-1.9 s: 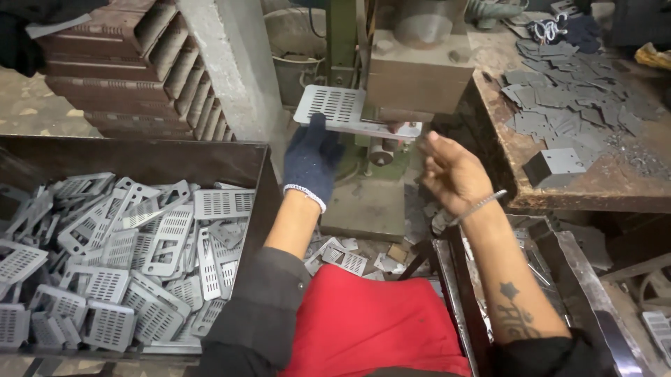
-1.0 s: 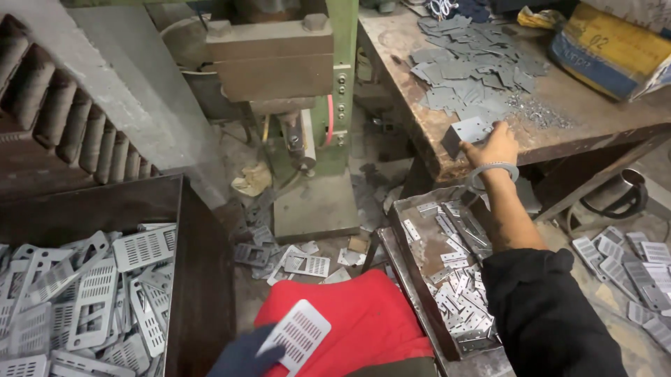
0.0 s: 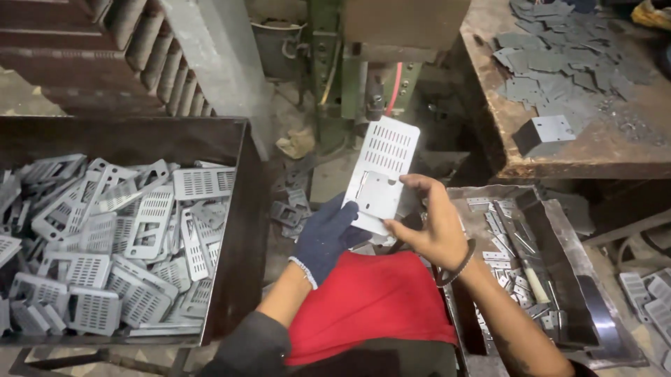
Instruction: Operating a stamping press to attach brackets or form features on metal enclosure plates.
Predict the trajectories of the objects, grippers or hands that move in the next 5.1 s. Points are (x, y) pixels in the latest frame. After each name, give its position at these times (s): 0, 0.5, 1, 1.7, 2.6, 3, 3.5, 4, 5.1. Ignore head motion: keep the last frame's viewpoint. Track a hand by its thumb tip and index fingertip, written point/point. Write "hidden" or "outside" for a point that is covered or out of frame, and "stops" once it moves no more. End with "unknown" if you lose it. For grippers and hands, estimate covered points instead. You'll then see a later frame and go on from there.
slotted metal enclosure plate: (382, 174) (384, 174) (388, 173) (392, 170) (385, 99) (385, 97) (387, 95) (389, 90) (493, 205)
small square metal cover: (381, 195) (380, 195) (382, 195) (384, 192) (388, 110) (388, 107) (392, 101) (391, 92) hidden
left hand: (351, 207)/(358, 192) (357, 207)/(364, 193) (358, 206)/(364, 194) (361, 202)/(366, 191) (361, 114)/(365, 111) (361, 115)/(367, 113) (366, 105)/(372, 101) (365, 111)/(358, 92) (194, 181)/(183, 178)
right hand: (387, 223)/(411, 179) (410, 186)/(420, 167) (409, 182)/(405, 173) (414, 180)/(410, 171) (416, 87)/(407, 85) (417, 89)/(413, 87) (422, 82)/(420, 77) (418, 74)/(422, 75) (499, 226)/(502, 199)

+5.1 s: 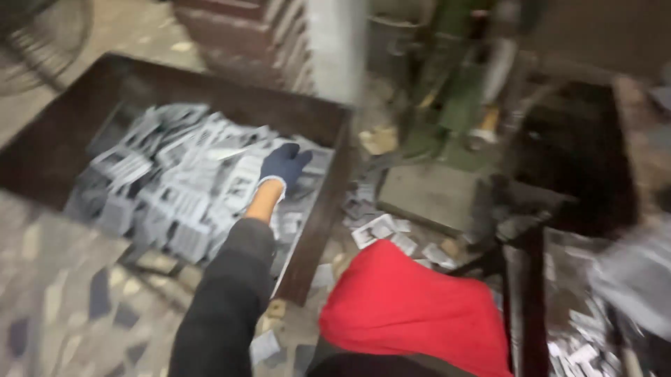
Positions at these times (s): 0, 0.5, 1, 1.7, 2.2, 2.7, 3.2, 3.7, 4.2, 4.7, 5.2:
slotted metal enclosure plate: hidden hidden (258, 143) (475, 217) (447, 238) (448, 270) (453, 278) (446, 276) (448, 276) (466, 230) (506, 201)
small metal hinge: hidden hidden hidden hidden (569, 278) (559, 280) (535, 267) (454, 298) (453, 298) (481, 249) (521, 231)
left hand: (306, 150)/(295, 145) (299, 222)/(291, 219) (274, 178)/(274, 170) (447, 240)/(432, 212) (442, 250)/(445, 242) (441, 285)/(445, 278) (443, 291)/(449, 283) (440, 292)/(445, 286) (442, 292)/(445, 289) (454, 247)/(456, 244) (475, 215)/(484, 213)

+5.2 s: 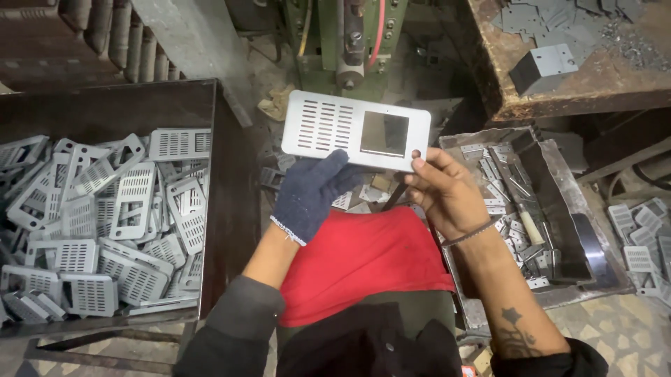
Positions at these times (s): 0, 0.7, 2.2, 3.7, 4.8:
slotted metal enclosure plate: (356, 131) (346, 108) (328, 19) (340, 26) (306, 30)
small metal hinge: (382, 154) (377, 133) (358, 29) (371, 31) hidden
left hand: (334, 157)/(343, 151) (325, 138)/(331, 130) (304, 35)/(310, 30) (294, 38)/(298, 34) (272, 39)/(284, 32)
right hand: (420, 162)/(414, 157) (421, 143)/(416, 136) (405, 31)/(401, 33) (423, 33)/(422, 37) (506, 57)/(515, 59)

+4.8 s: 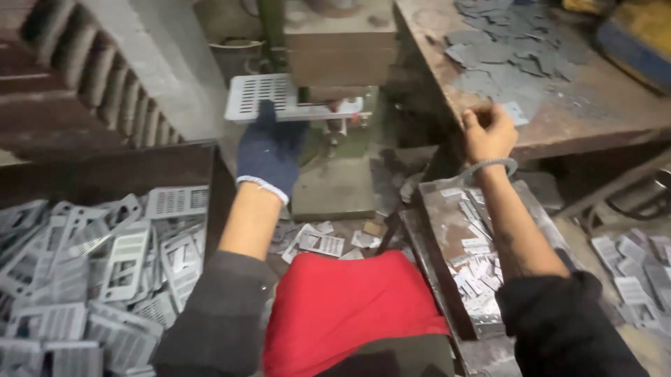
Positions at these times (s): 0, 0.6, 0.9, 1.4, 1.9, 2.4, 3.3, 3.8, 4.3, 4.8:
slotted metal enclosure plate: (294, 99) (313, 320) (303, 321) (336, 190) (359, 177) (364, 191) (362, 185) (368, 177) (376, 167) (350, 107)
small metal hinge: hidden hidden hidden (325, 202) (337, 190) (340, 195) (337, 191) (342, 183) (349, 170) (322, 103)
small square metal cover: (512, 113) (515, 113) (514, 112) (371, 165) (347, 198) (345, 209) (341, 205) (346, 199) (352, 188) (324, 119)
left hand: (265, 108)/(274, 102) (310, 318)/(307, 302) (268, 356)/(272, 337) (323, 245)/(323, 233) (329, 215)/(337, 205) (323, 212)/(330, 208) (320, 209)/(327, 207) (323, 204)/(331, 203) (330, 189)/(340, 188) (306, 122)/(311, 120)
right hand: (466, 112)/(474, 113) (497, 132)/(540, 116) (502, 127)/(540, 115) (383, 185)/(415, 155) (389, 188)/(400, 169) (381, 202)/(383, 196) (379, 199)/(380, 189) (386, 192)/(387, 184) (395, 179)/(396, 166) (373, 106)/(370, 97)

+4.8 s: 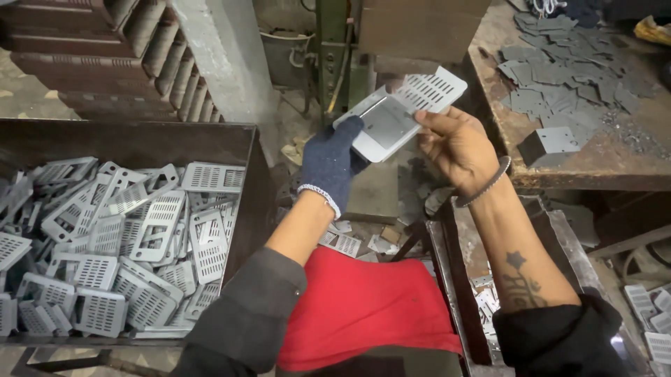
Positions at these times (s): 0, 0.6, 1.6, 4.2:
slotted metal enclosure plate: (399, 113) (403, 116) (414, 106) hidden
left hand: (355, 122)/(358, 121) (355, 121)/(358, 118) (351, 118)/(352, 114) (163, 204)/(153, 190)
right hand: (423, 115)/(421, 107) (424, 115)/(423, 110) (435, 105)/(434, 100) (455, 244)/(438, 225)

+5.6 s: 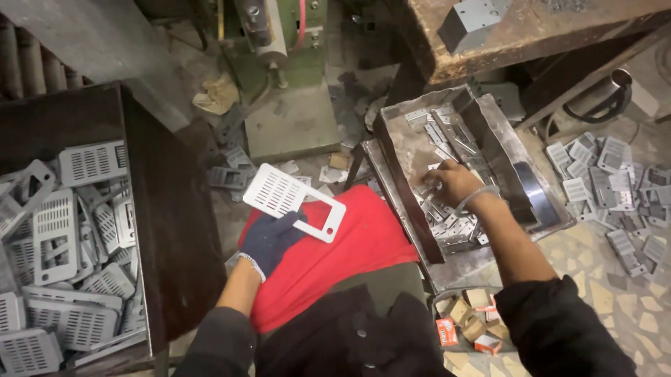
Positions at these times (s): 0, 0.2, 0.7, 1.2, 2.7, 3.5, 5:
slotted metal enclosure plate: (295, 202) (299, 204) (308, 204) (305, 206) (259, 145) (232, 95) outside
small metal hinge: hidden (428, 183) (388, 161) (351, 190) (286, 156) (274, 105) (258, 1)
left hand: (291, 215)/(295, 204) (293, 218)/(297, 206) (304, 220)/(307, 206) (305, 221)/(307, 208) (256, 167)/(254, 153) (220, 132)/(230, 125) (175, 22)/(188, 25)
right hand: (435, 199)/(425, 181) (429, 197)/(424, 186) (386, 168)/(387, 147) (356, 191)/(352, 172) (320, 170)/(314, 164) (327, 115)/(313, 107) outside/(316, 5)

